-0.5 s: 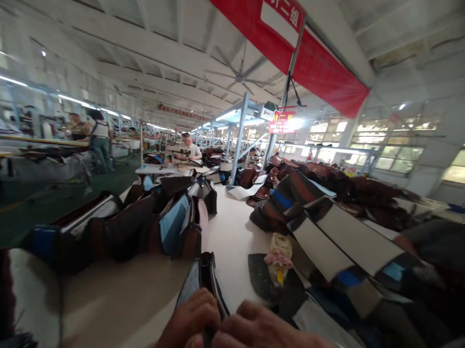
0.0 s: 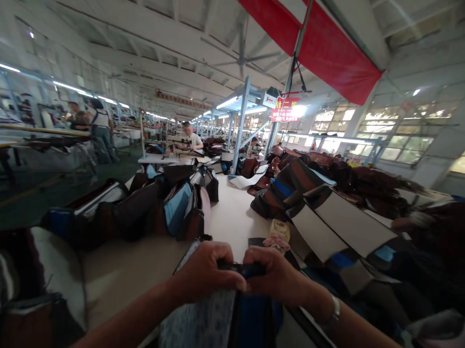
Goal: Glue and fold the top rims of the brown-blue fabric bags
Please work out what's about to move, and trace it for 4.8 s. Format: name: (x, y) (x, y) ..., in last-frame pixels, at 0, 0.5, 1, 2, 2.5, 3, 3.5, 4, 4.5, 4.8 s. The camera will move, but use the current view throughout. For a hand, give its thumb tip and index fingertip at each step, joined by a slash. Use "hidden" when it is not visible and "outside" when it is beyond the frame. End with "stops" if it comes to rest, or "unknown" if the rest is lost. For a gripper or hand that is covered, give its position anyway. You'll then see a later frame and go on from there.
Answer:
blue-striped bag with floral lining: (225, 309) (223, 324) (227, 318) (228, 316) (229, 314) (229, 314) (230, 316) stops
left hand: (248, 294)/(224, 277) (243, 303)/(240, 298) (249, 293)/(243, 293) (245, 291)/(244, 291) (250, 291)/(244, 289) (246, 292)/(243, 290) (243, 292)/(246, 291) (250, 295)/(244, 293) (239, 290)/(244, 292) (247, 296)/(242, 295)
right hand: (242, 297)/(252, 283) (248, 296)/(249, 294) (249, 286)/(250, 289) (251, 282)/(254, 286) (249, 283)/(252, 287) (251, 284)/(252, 287) (252, 286)/(254, 290) (249, 284)/(250, 289) (247, 288)/(254, 293) (249, 289)/(254, 293)

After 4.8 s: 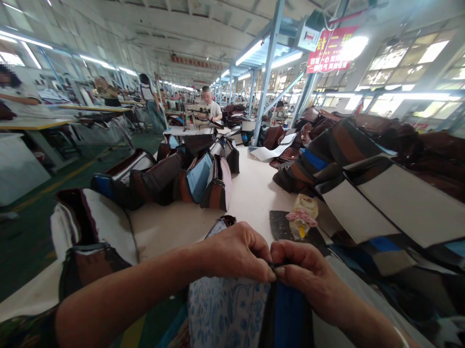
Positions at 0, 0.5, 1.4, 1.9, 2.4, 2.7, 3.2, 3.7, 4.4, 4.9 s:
blue-striped bag with floral lining: (251, 304) (251, 305) (250, 307) (252, 316) (252, 324) (245, 312) (253, 309) (229, 301) (224, 305) (226, 305)
left hand: (273, 283)/(266, 277) (274, 283)/(267, 279) (256, 272)/(265, 278) (272, 282)/(258, 291) (274, 289)/(255, 297) (256, 267)/(241, 274) (275, 274)/(249, 274) (226, 257)/(221, 256) (244, 276)/(238, 264) (244, 271)/(234, 267)
right hand: (276, 275)/(281, 278) (271, 274)/(280, 275) (275, 270)/(275, 276) (291, 278)/(279, 287) (282, 291)/(284, 300) (281, 285)/(285, 293) (268, 262)/(281, 270) (254, 263)/(258, 262) (243, 265)/(247, 262) (245, 265)/(247, 264)

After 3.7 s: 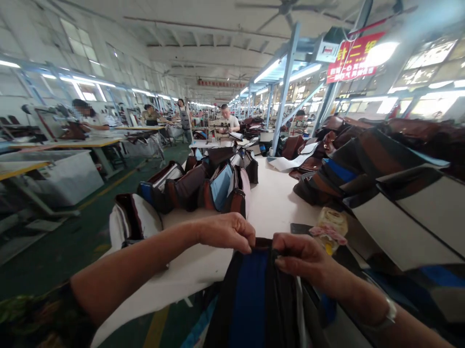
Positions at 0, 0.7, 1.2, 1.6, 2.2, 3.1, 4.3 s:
blue-striped bag with floral lining: (256, 298) (252, 300) (253, 301) (253, 302) (255, 299) (251, 310) (263, 306)
left hand: (252, 258)/(248, 258) (270, 276)/(263, 266) (269, 273)/(260, 269) (268, 268)/(260, 268) (263, 264)/(258, 268) (271, 272)/(255, 280) (273, 269)/(258, 272)
right hand: (279, 266)/(282, 267) (268, 266)/(272, 265) (270, 268)/(271, 268) (272, 268)/(273, 267) (272, 262)/(273, 266) (278, 288)/(267, 289) (281, 259)/(292, 282)

